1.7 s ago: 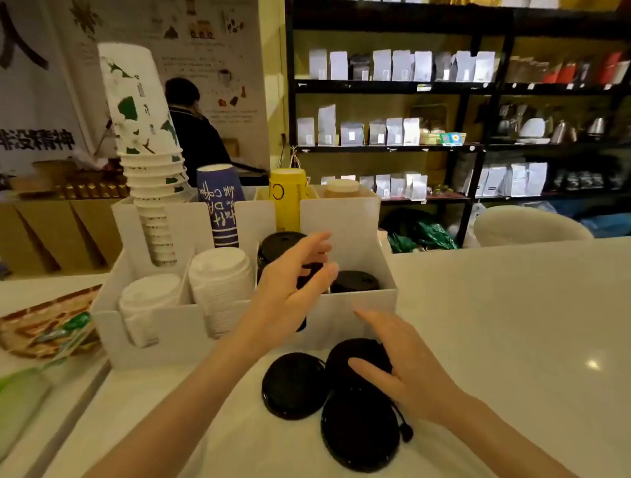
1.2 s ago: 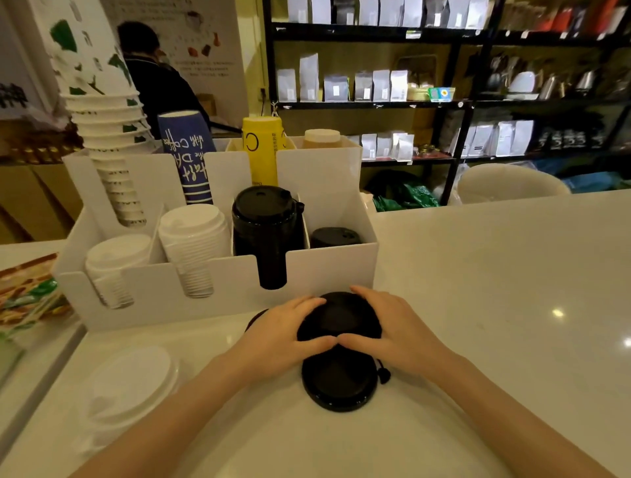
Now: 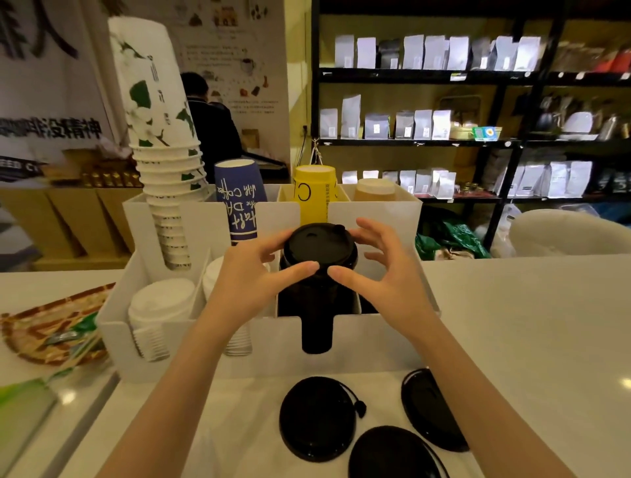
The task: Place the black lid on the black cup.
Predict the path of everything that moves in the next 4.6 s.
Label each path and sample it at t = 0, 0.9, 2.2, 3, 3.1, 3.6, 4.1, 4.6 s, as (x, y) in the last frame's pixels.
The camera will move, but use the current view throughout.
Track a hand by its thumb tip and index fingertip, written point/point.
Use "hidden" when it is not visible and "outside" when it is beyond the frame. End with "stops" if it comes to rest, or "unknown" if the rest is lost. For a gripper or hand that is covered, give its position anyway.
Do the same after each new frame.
black plastic cup lid: (319, 245) (312, 252) (313, 258) (313, 258) (313, 258) hidden hidden hidden
black plastic cup lid: (317, 418) (317, 418) (319, 434) (321, 358) (322, 320) (317, 236) (317, 248) (316, 247)
left hand: (319, 261)/(307, 215) (320, 271)/(306, 227) (332, 414)/(310, 340) (351, 380)/(326, 308) (350, 340)/(324, 268) (335, 266)/(304, 210) (337, 272)/(306, 230) (339, 270)/(311, 229)
right hand: (328, 269)/(352, 216) (334, 265)/(340, 236) (327, 427)/(324, 381) (355, 331)/(338, 308) (366, 295)/(345, 275) (364, 234)/(340, 221) (349, 247)/(334, 230) (344, 249)/(333, 234)

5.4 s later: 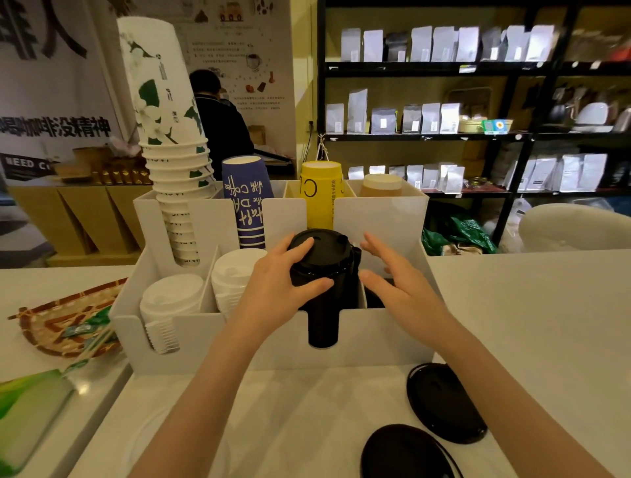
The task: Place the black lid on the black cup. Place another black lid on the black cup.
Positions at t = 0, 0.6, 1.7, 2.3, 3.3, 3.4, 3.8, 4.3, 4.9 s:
black plastic cup lid: (445, 402) (445, 402) (481, 352) (344, 224) (317, 244) stops
left hand: (334, 278)/(316, 230) (423, 306)/(409, 264) (497, 389)/(470, 313) (331, 240)/(317, 200) (326, 260)/(316, 222) (329, 260)/(318, 223) (330, 263)/(307, 213) (333, 264)/(319, 231) (335, 265)/(298, 219)
right hand: (359, 266)/(359, 227) (461, 387)/(458, 345) (508, 312)/(478, 306) (394, 225)/(376, 199) (356, 255)/(346, 240) (356, 254)/(345, 237) (356, 255)/(345, 246) (351, 261)/(348, 246) (355, 266)/(349, 246)

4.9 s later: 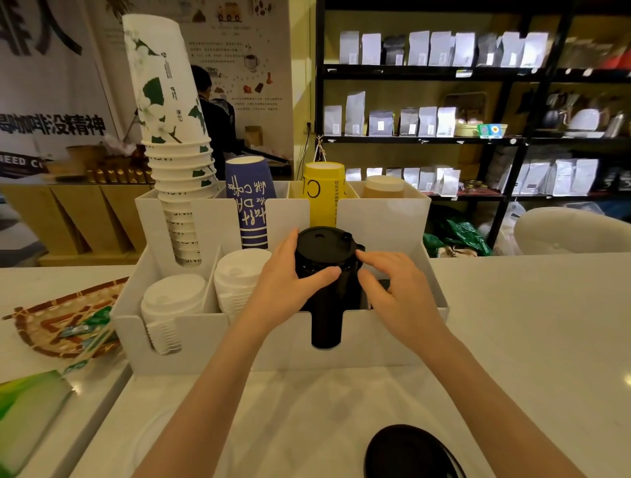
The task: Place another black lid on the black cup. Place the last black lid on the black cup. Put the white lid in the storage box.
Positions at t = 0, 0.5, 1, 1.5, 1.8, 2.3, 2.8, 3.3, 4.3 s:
black plastic cup lid: (409, 457) (409, 457) (409, 471) (403, 413) (391, 324) (337, 228) (325, 240) (325, 245) (324, 246)
left hand: (340, 265)/(302, 219) (345, 268)/(315, 227) outside/(418, 404) outside/(407, 368) (413, 379)/(396, 285) (357, 256)/(324, 202) (341, 257)/(313, 215) (336, 268)/(317, 222) (224, 260)/(238, 252)
right hand: (360, 267)/(354, 247) (424, 401)/(421, 345) (436, 469)/(425, 425) (445, 413)/(422, 400) (447, 315)/(410, 307) (385, 221)/(364, 215) (357, 240)/(343, 223) (373, 234)/(345, 226) (227, 371)/(215, 329)

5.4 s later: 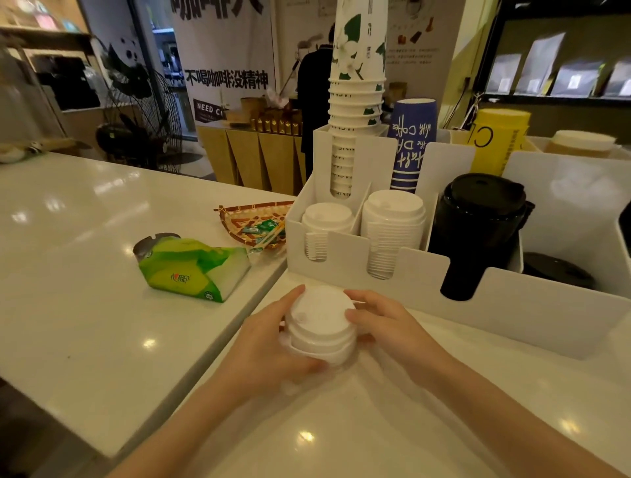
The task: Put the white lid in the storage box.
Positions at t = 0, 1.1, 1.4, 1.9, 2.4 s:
small stack of white lids: (321, 323) (327, 195) stops
left hand: (333, 367)/(307, 279) (335, 216)/(316, 183) (335, 219)/(317, 184) (315, 224)/(318, 181) (325, 216)/(320, 185)
right hand: (346, 312)/(336, 291) (347, 183)/(346, 181) (349, 184)/(348, 187) (350, 188)/(351, 197) (349, 190)/(342, 188)

